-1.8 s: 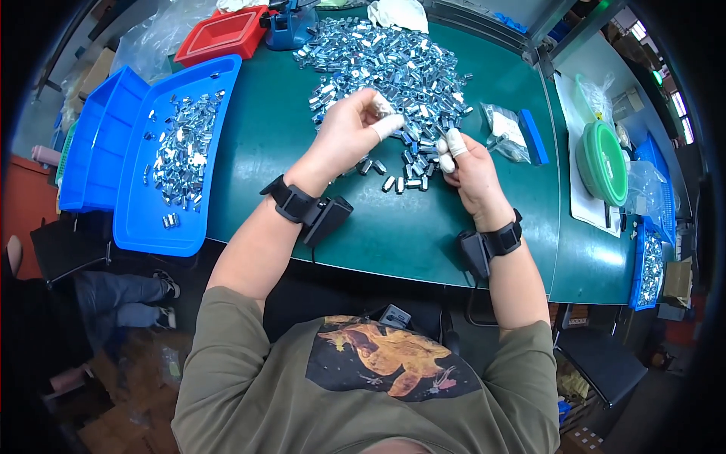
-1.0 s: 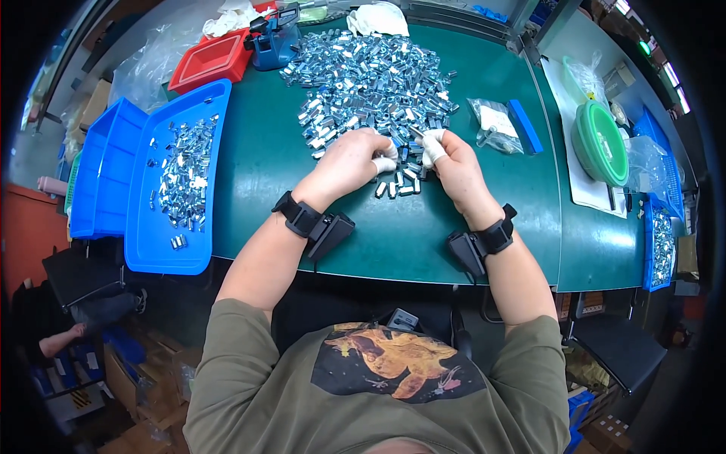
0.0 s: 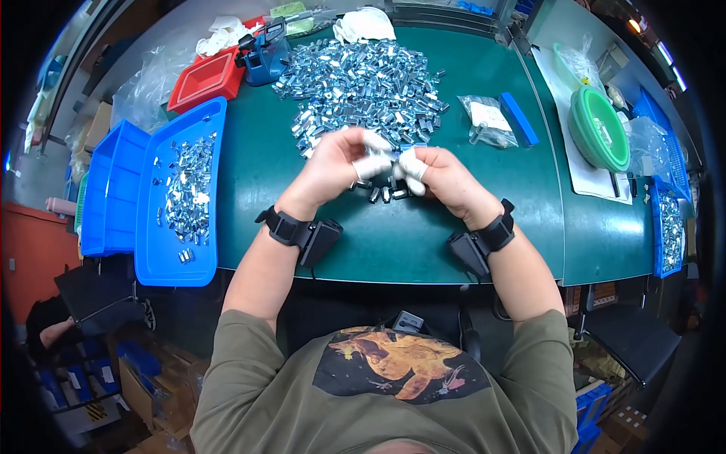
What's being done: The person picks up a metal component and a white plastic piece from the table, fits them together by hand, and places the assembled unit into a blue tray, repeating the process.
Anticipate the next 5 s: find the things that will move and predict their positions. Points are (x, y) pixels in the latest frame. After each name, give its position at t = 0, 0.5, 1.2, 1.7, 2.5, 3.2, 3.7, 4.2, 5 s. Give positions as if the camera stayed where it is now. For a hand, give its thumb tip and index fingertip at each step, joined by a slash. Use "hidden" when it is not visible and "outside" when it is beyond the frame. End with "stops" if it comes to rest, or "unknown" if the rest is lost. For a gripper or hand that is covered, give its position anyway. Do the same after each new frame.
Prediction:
thin metal pin tool: (399, 153) (396, 156) (391, 161) (390, 155) (395, 141) (396, 150) (406, 137) (396, 142) (395, 147)
small shiny metal sleeve: hidden hidden hidden hidden (385, 141) (391, 153) (340, 120) hidden hidden
small shiny metal sleeve: hidden hidden hidden hidden hidden hidden hidden (362, 139) (386, 144)
left hand: (384, 159)/(383, 147) (399, 183)/(396, 165) (271, 147)/(265, 136) (301, 146)/(298, 129) (383, 148)/(387, 138) (396, 168)/(394, 156) (359, 129)/(355, 119) (365, 149)/(362, 144) (384, 151)/(385, 142)
right hand: (402, 162)/(399, 171) (408, 151)/(400, 166) (401, 154)/(396, 168) (399, 152)/(394, 166) (405, 142)/(403, 144) (406, 150)/(397, 166) (414, 141)/(405, 150) (405, 145)/(401, 150) (402, 149)/(398, 153)

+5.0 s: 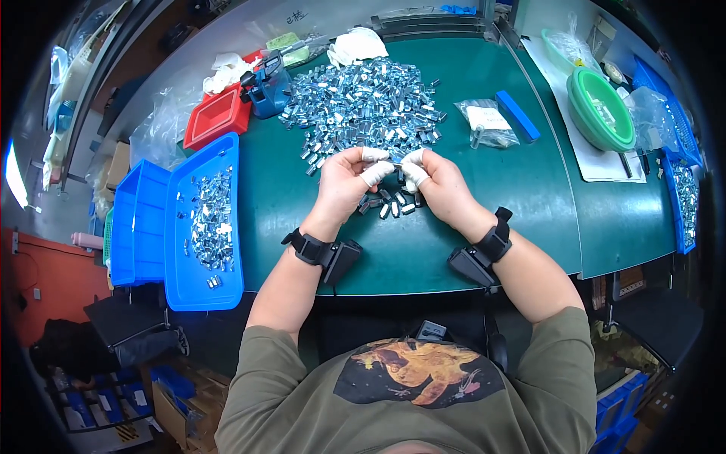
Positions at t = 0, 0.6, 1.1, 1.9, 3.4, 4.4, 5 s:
small shiny metal sleeve: (389, 161) (310, 151) hidden hidden hidden hidden hidden
small shiny metal sleeve: hidden hidden hidden (386, 161) (380, 156) (376, 164) (395, 182)
left hand: (388, 169)/(388, 160) (309, 155)/(305, 148) (348, 181)/(349, 167) (389, 171)/(387, 159) (384, 163)/(386, 151) (390, 171)/(389, 156) (403, 192)/(405, 176)
right hand: (405, 164)/(402, 168) (404, 166)/(400, 185) (408, 154)/(400, 167) (405, 167)/(404, 170) (409, 169)/(408, 165) (406, 165)/(401, 176) (413, 174)/(402, 189)

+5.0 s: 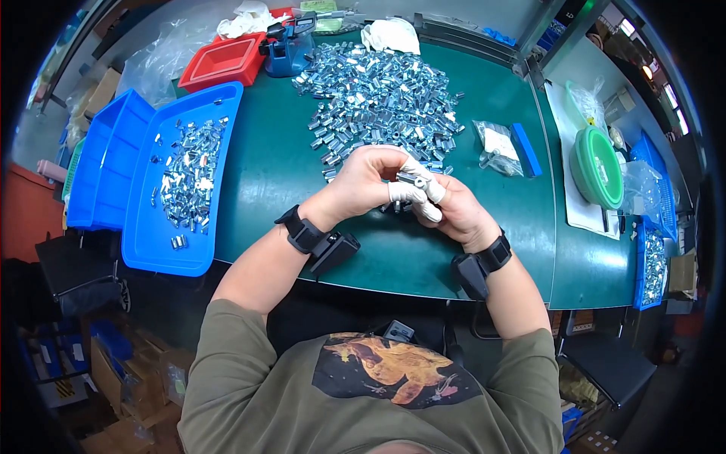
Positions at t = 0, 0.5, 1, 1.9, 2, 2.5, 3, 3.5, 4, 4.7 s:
thin metal pin tool: (416, 159) (421, 158) (410, 157) (414, 162) (415, 160) (419, 152) (423, 144) (412, 150) (411, 155) (411, 165)
small shiny metal sleeve: (411, 179) (243, 99) hidden hidden hidden hidden hidden hidden hidden hidden
small shiny metal sleeve: hidden hidden hidden (408, 155) (410, 170) (413, 172) hidden hidden hidden hidden
small shiny metal sleeve: hidden hidden hidden hidden hidden hidden (386, 148) (399, 144) (397, 149) (401, 161)
left hand: (417, 191)/(422, 176) (259, 99)/(256, 87) (360, 149)/(359, 134) (404, 163)/(406, 153) (407, 170)/(407, 160) (411, 179)/(413, 166) (385, 147)/(380, 140) (399, 143)/(396, 137) (402, 155)/(399, 149) (403, 170)/(396, 160)
right hand: (428, 176)/(411, 187) (430, 159)/(420, 174) (423, 160)/(412, 168) (421, 165)/(415, 171) (422, 167)/(415, 178) (425, 165)/(416, 175) (431, 155)/(425, 154) (421, 160)/(416, 157) (419, 165)/(418, 161) (418, 166)/(413, 177)

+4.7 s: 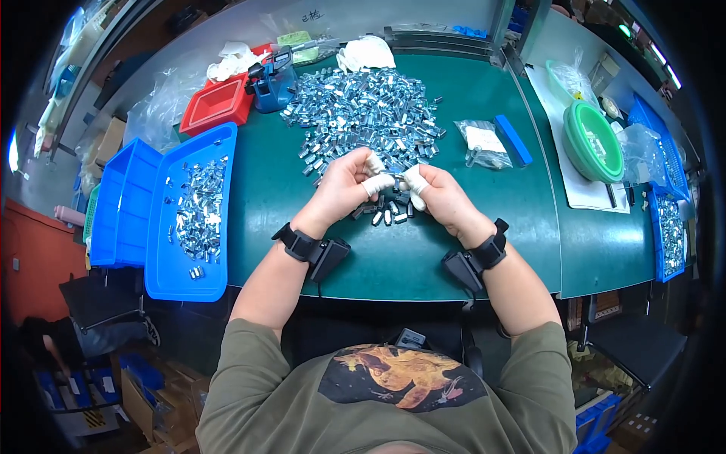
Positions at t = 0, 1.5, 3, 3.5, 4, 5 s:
thin metal pin tool: (398, 176) (412, 157) (423, 152) (403, 162) stops
small shiny metal sleeve: hidden hidden (380, 149) (384, 152) (398, 162) (398, 164)
left hand: (390, 182)/(382, 174) (315, 173)/(312, 155) (388, 163)/(384, 151) (383, 150)/(387, 148) (395, 166)/(398, 158) (390, 168)/(394, 154)
right hand: (405, 176)/(402, 188) (418, 155)/(408, 167) (429, 151)/(420, 165) (413, 165)/(406, 167) (414, 172)/(409, 180) (414, 164)/(410, 184)

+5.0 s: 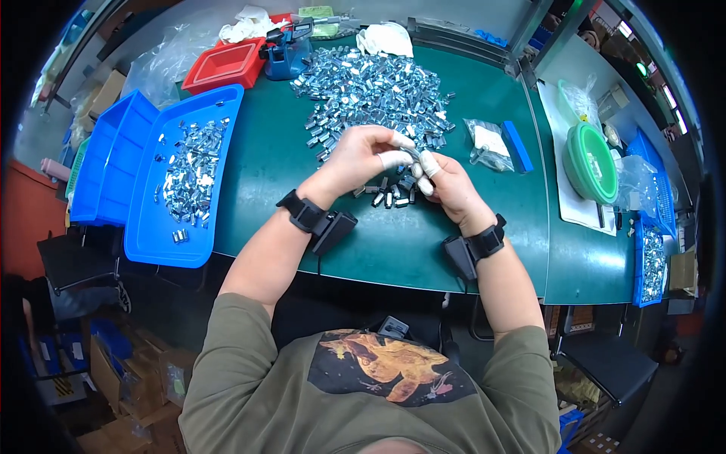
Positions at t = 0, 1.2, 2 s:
small shiny metal sleeve: hidden (399, 146) (408, 161)
left hand: (401, 153)/(406, 139) (397, 154)/(398, 147) (406, 164)/(406, 155)
right hand: (423, 153)/(416, 172) (415, 160)/(410, 157) (416, 167)/(410, 181)

